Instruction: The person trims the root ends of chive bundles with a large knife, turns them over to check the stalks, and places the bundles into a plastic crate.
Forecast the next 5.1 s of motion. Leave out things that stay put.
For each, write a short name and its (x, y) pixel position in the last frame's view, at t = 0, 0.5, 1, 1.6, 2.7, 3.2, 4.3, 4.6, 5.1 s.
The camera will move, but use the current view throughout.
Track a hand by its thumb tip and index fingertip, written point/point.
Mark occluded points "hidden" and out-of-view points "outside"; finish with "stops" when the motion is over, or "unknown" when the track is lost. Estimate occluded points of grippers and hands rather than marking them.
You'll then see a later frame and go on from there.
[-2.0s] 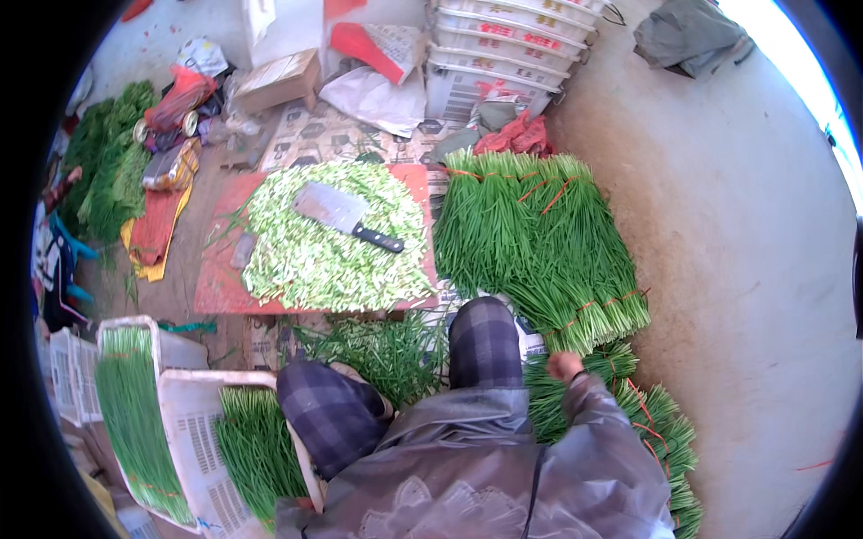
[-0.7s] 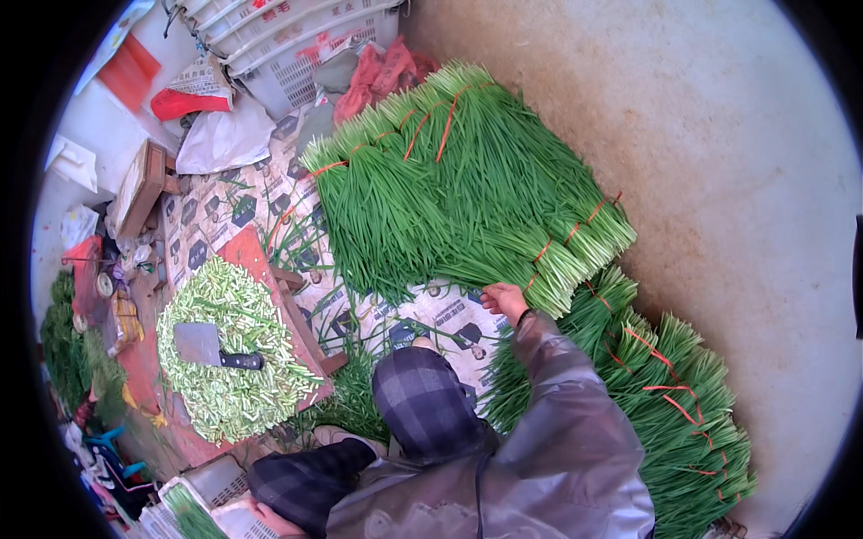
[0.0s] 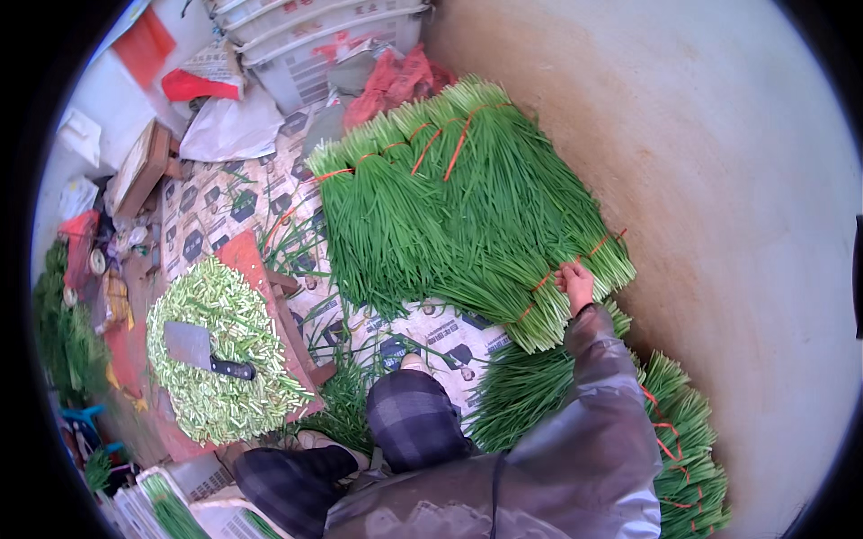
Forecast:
cleaver with black handle: (200, 352) (200, 352) (200, 352) (200, 352) (200, 352) (200, 352) (200, 393) (207, 388) (199, 376)
chive bundle tied with red string: (351, 229) (351, 229) (351, 229) (347, 219) (268, 287) (150, 516) (207, 450) stops
left hand: (278, 495)/(265, 491) (288, 501)/(276, 497) (298, 504)/(287, 501) (297, 496)/(288, 494) (292, 531)/(295, 526) unknown
right hand: (560, 267)/(555, 265) (459, 270)/(454, 270) (416, 262)/(410, 262) (326, 198)/(345, 165) (276, 315)/(241, 248) (189, 429)/(170, 395) (249, 418)/(259, 410) (252, 411)/(261, 407) (233, 392)/(246, 387)

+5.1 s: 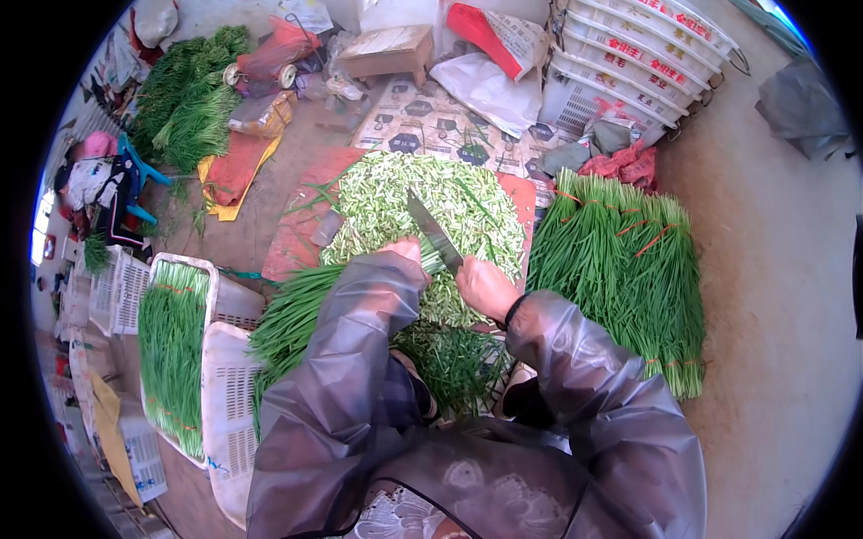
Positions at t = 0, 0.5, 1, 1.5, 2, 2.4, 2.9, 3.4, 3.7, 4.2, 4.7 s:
cleaver with black handle: (438, 236) (428, 227) (417, 240) (427, 255) (426, 247) (379, 340) stops
chive bundle tied with red string: (330, 294) (331, 292) (324, 295) (327, 294) (349, 280) (299, 279) (378, 325) (368, 383) (371, 379) (396, 357) (413, 361)
left hand: (424, 275)/(410, 253) (426, 278)/(414, 248) (423, 281)/(409, 252) (424, 280)/(410, 250) (360, 304)/(339, 261) (300, 301)/(275, 226) (390, 367)/(363, 288) (406, 377)/(375, 327) (410, 374)/(372, 328) (422, 381)/(383, 328) (428, 385)/(399, 330)
right hand: (459, 273)/(468, 278) (445, 269)/(451, 273) (443, 272)/(452, 283) (443, 283)/(449, 284) (444, 270)/(452, 271) (369, 298)/(375, 200) (403, 374)/(421, 290) (391, 417)/(386, 418) (382, 402)/(392, 406) (406, 413)/(378, 403) (421, 411)/(428, 410)

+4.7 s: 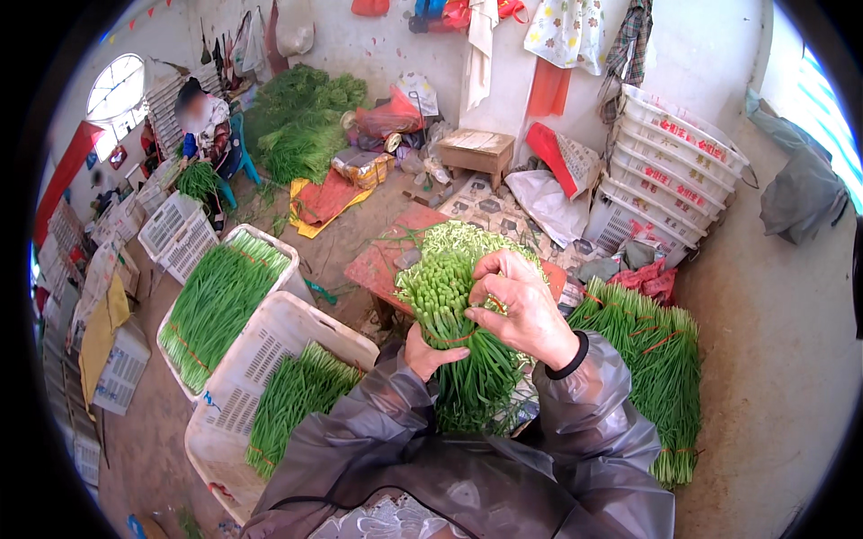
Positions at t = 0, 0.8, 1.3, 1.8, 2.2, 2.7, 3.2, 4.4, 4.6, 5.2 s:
chive bundle tied with red string: (461, 334) (459, 352) (458, 349) (464, 356) (462, 357) (467, 365) (447, 344) (471, 344) (478, 348) (429, 310)
left hand: (466, 354)/(458, 312) (460, 357)/(460, 323) (465, 365)/(457, 325) (467, 372)/(457, 325) (454, 377)/(461, 329) (439, 387)/(475, 353) (432, 350)/(461, 319) (475, 360)/(476, 311) (485, 366)/(483, 307) (412, 278)/(416, 257)
right hand: (478, 315)/(487, 303) (645, 301)/(640, 272) (467, 336)/(479, 323) (620, 277)/(624, 286) (579, 356)/(571, 336) (534, 264)/(527, 258) (467, 357)/(474, 341) (470, 333)/(479, 269) (485, 303)/(486, 280) (510, 363)/(511, 329)

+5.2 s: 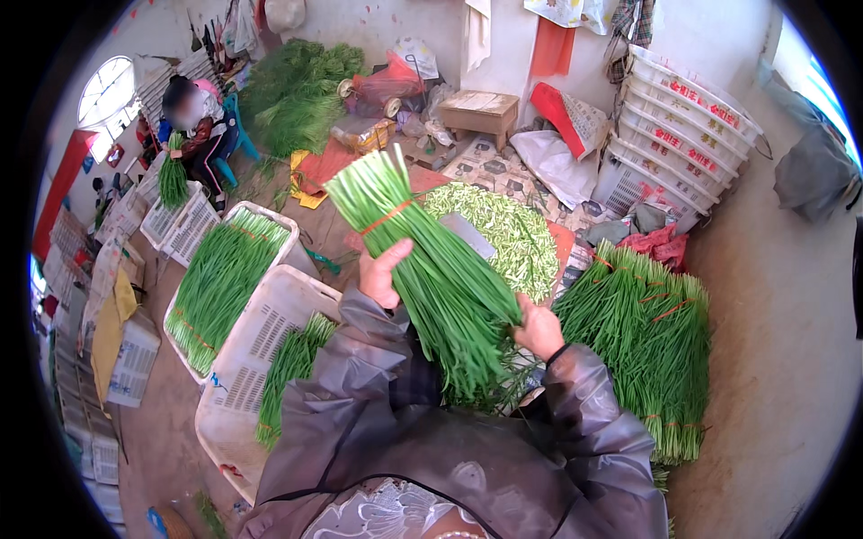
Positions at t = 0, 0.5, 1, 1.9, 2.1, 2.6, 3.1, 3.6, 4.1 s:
chive bundle tied with red string: (429, 276) (415, 259) (415, 259) (420, 258) (422, 254) (432, 281) (439, 302) (438, 307) (442, 312)
left hand: (410, 243)/(414, 221) (369, 216)/(387, 206) (363, 218)/(385, 207) (379, 223)/(392, 206) (389, 228)/(394, 204) (404, 251)/(422, 216) (411, 278)/(428, 249) (421, 286)/(442, 261) (427, 293)/(447, 266)
right hand: (518, 330)/(519, 294) (533, 291)/(530, 287) (511, 277)/(513, 275) (516, 293)/(518, 291) (535, 289)/(536, 287) (564, 295)/(567, 296) (502, 295)/(495, 274) (460, 302)/(460, 287) (466, 313)/(468, 308)

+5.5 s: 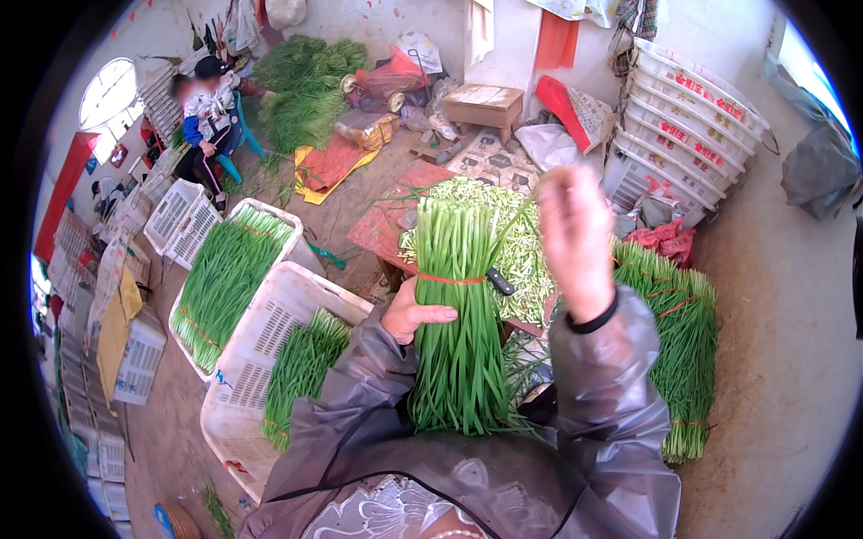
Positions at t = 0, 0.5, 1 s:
right hand: (555, 190)/(557, 187) (511, 258)/(503, 241) (486, 267)/(489, 265)

